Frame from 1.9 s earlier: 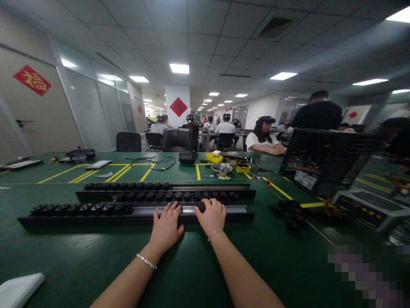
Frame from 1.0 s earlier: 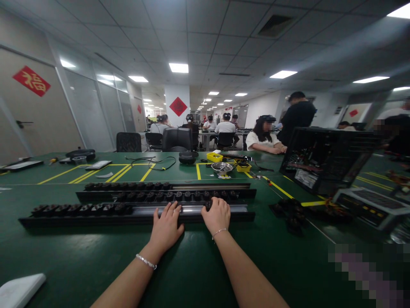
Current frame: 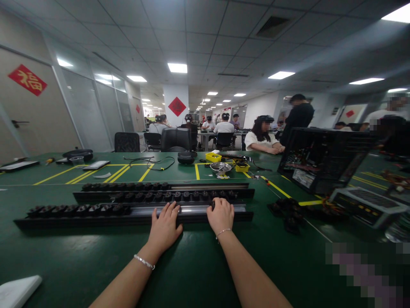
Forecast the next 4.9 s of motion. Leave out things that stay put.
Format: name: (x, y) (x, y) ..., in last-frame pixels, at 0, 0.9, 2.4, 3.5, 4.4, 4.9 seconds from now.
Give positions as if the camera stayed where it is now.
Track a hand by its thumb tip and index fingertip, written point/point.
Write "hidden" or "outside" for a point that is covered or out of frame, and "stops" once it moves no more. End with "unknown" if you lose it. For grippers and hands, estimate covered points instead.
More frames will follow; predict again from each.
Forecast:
small black fan module: (214, 204) (219, 203) (227, 204) (235, 205) (239, 204) (244, 203)
right hand: (212, 206)/(213, 202) (217, 206)/(220, 199) (224, 206)/(229, 197) (232, 206)/(236, 200) (236, 206)/(241, 198) (241, 205)/(245, 198)

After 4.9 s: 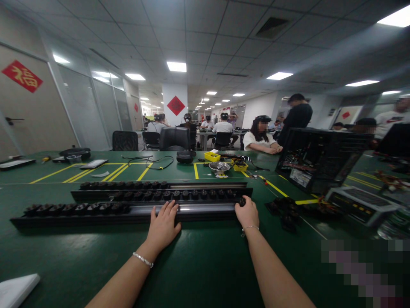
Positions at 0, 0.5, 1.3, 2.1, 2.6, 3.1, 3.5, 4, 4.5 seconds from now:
small black fan module: (242, 202) (246, 202) (253, 202) (269, 208) hidden hidden hidden hidden hidden
left hand: (177, 222)/(179, 205) (177, 222)/(179, 205) (177, 222)/(179, 205) (177, 221)/(179, 205) (129, 205)/(120, 196) (129, 208)/(122, 198) (128, 208)/(124, 198) (129, 208)/(126, 199) (129, 208)/(128, 199)
right hand: (240, 204)/(244, 196) (243, 203)/(246, 198) (248, 203)/(254, 198) (266, 210)/(267, 205) (257, 203)/(254, 195) (239, 206)/(233, 201) (240, 206)/(233, 201) (236, 205)/(232, 201) (231, 206)/(228, 200)

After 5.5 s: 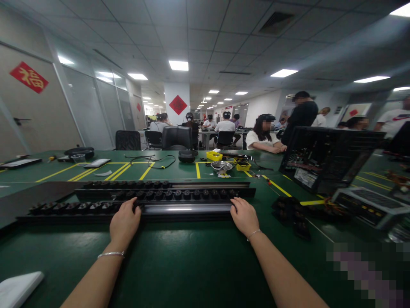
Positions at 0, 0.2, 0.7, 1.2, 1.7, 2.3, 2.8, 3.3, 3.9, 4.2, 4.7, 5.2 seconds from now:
small black fan module: (136, 205) (134, 205) (137, 206) (138, 206) (141, 206) (144, 206) (146, 206) (148, 206) (151, 206) (153, 206) stops
left hand: (137, 206)/(136, 198) (139, 205)/(127, 198) (140, 207)/(133, 201) (143, 207)/(131, 200) (143, 209)/(139, 201) (145, 209)/(141, 201) (148, 210)/(146, 202) (150, 210)/(148, 202) (153, 211)/(149, 202) (155, 210)/(149, 201) stops

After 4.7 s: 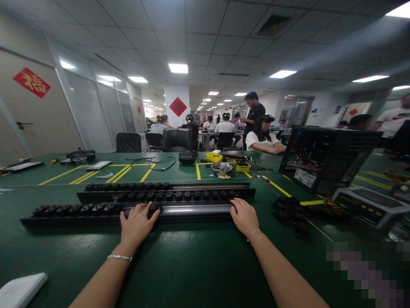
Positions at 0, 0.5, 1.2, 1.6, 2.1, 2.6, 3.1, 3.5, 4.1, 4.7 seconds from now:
small black fan module: (155, 207) (156, 207) (157, 207) (158, 208) (160, 207) (160, 207) (162, 207) (162, 207) stops
left hand: (158, 212)/(151, 203) (158, 212)/(151, 202) (159, 212)/(153, 203) (160, 212)/(154, 203) (161, 212)/(155, 202) (162, 212)/(156, 202) (163, 212)/(157, 202) (164, 212)/(158, 202) (166, 212)/(160, 202) (168, 212)/(161, 203)

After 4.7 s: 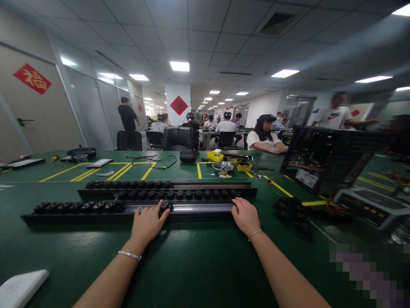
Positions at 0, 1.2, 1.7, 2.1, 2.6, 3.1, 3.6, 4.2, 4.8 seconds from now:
small black fan module: (166, 205) (168, 206) (169, 206) (170, 206) (172, 206) (173, 206) stops
left hand: (169, 211)/(162, 201) (170, 211)/(165, 201) (172, 212)/(166, 201) (173, 212)/(168, 202) (175, 213)/(168, 202) (176, 213)/(169, 202) (178, 213)/(171, 202) stops

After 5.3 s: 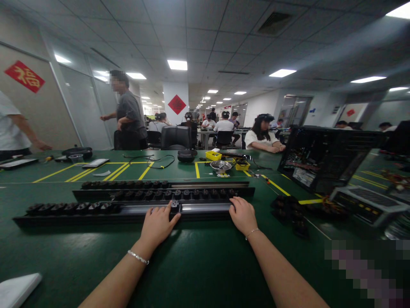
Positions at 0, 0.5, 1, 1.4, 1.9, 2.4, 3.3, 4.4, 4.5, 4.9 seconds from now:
small black fan module: (175, 205) (176, 206) (178, 206) (178, 206) (179, 206) (180, 206) (184, 205) (187, 205) stops

